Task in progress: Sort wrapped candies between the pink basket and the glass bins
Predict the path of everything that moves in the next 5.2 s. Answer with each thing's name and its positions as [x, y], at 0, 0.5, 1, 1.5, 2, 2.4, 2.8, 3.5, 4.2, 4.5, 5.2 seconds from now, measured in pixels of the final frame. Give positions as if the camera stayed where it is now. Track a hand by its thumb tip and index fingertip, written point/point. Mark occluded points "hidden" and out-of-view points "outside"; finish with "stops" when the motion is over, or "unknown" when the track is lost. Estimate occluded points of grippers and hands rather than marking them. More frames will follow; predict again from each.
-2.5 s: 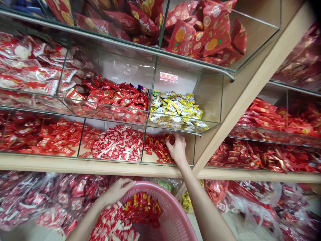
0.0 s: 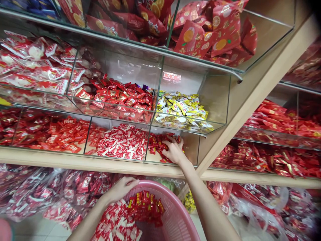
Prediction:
pink plastic basket: [148, 224] [148, 225] [146, 230] [145, 234] [145, 235] [144, 234] [144, 237] outside outside stops
small bunch of red wrapped candies: hidden hidden hidden hidden [166, 144] [162, 186] [160, 198] [157, 204] [158, 211] hidden hidden
right hand: [163, 149]/[161, 144] [163, 148]/[161, 145] [164, 147]/[161, 144] [163, 148]/[160, 145] [163, 144]/[162, 141] [164, 189]/[157, 176] [163, 204]/[157, 191] [160, 204]/[157, 203] [160, 212]/[158, 212] [149, 239]/[146, 238] outside/[139, 238]

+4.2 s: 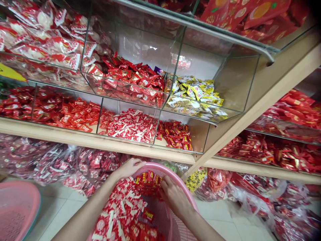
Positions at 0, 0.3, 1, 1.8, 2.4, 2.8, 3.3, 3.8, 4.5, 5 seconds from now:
pink plastic basket: [146, 212] [148, 212] [147, 213] [147, 212] [145, 215] [145, 215] [145, 215] [145, 216] [145, 217] [146, 219]
right hand: [164, 188]/[162, 189] [153, 208]/[151, 207] [150, 215]/[145, 207] [158, 175]/[160, 179] [159, 173]/[160, 173] [166, 192]/[168, 191] [171, 190]/[167, 189] [170, 199]/[168, 200] [174, 202]/[170, 204] [156, 218]/[154, 223]

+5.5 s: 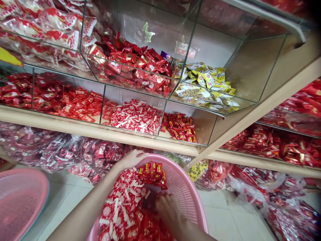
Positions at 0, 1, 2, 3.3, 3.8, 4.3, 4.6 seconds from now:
pink plastic basket: [149, 206] [150, 208] [151, 209] [150, 206] [152, 199] stops

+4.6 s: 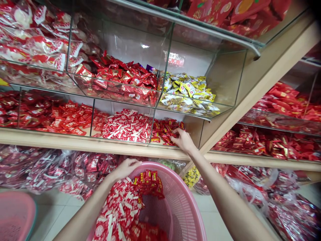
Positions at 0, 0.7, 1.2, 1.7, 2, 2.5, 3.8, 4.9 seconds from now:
pink plastic basket: [149, 212] [148, 213] [147, 214] [147, 218] [147, 218] [145, 220] [147, 210] [149, 203]
red and yellow wrapped candy: hidden hidden [165, 138] [166, 137] [166, 143] [148, 190] hidden hidden
left hand: [142, 163]/[144, 164] [142, 163]/[144, 164] [141, 163]/[143, 164] [142, 163]/[143, 164] [142, 163]/[143, 165] [142, 163]/[144, 164] [141, 162]/[143, 164] [143, 158]/[143, 157]
right hand: [171, 137]/[172, 134] [168, 138]/[171, 135] [165, 141]/[166, 136] [166, 138]/[167, 135] [165, 148]/[168, 144] [152, 202]/[147, 198] [154, 205]/[153, 203] [155, 204]/[153, 198]

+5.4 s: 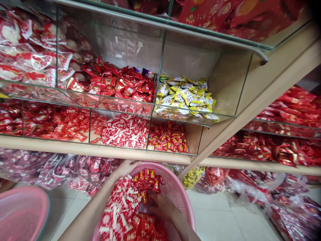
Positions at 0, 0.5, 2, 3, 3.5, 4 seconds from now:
pink plastic basket: [145, 210] [144, 211] [146, 204] [146, 201] stops

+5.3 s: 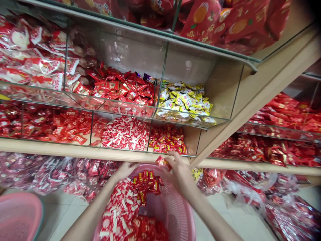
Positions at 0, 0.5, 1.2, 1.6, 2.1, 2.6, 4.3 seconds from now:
red and yellow wrapped candy: [162, 163] [145, 192] hidden hidden hidden hidden hidden
right hand: [165, 165]/[163, 160] [147, 196]/[146, 195] [143, 194]/[143, 191] [144, 193]/[146, 193] [148, 198]/[145, 192] [149, 196]/[145, 192] [166, 147]/[172, 145]

